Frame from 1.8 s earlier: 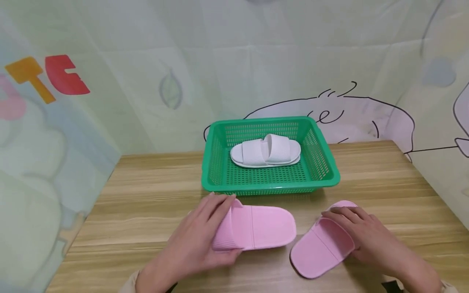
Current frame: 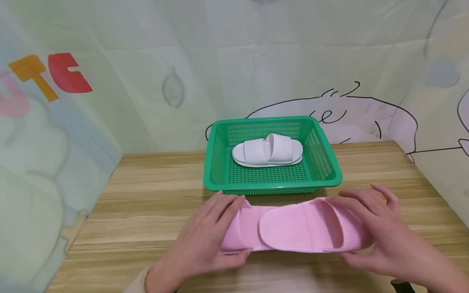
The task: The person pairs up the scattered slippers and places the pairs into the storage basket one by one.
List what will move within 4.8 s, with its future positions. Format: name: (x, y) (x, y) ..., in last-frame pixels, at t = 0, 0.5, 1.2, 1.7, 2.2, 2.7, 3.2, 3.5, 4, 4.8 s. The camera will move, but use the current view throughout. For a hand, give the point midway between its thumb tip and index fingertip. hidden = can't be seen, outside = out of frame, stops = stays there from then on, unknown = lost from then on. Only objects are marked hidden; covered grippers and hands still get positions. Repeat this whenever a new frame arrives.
pink slipper: (248, 228) (241, 232) (250, 236) (255, 239) (259, 244) (264, 235) (266, 217) (277, 202) (277, 176) (257, 157)
pink slipper: (317, 226) (296, 227) (286, 230) (283, 234) (282, 236) (288, 230) (298, 218) (307, 206) (307, 179) (280, 158)
left hand: (237, 222) (243, 225) (253, 227) (258, 234) (266, 236) (268, 229) (250, 219) (236, 213) (229, 212) (226, 208)
right hand: (323, 228) (301, 227) (284, 229) (277, 237) (273, 240) (280, 233) (293, 223) (305, 209) (303, 183) (273, 160)

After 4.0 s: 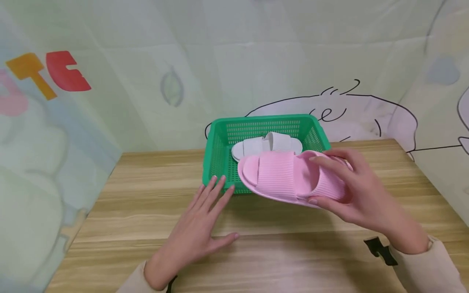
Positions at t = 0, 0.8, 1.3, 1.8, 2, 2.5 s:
pink slipper: (276, 174) (256, 156) (254, 163) (254, 170) stops
pink slipper: (306, 177) (279, 157) (274, 162) (273, 168) stops
right hand: (302, 181) (273, 159) (266, 162) (265, 165) stops

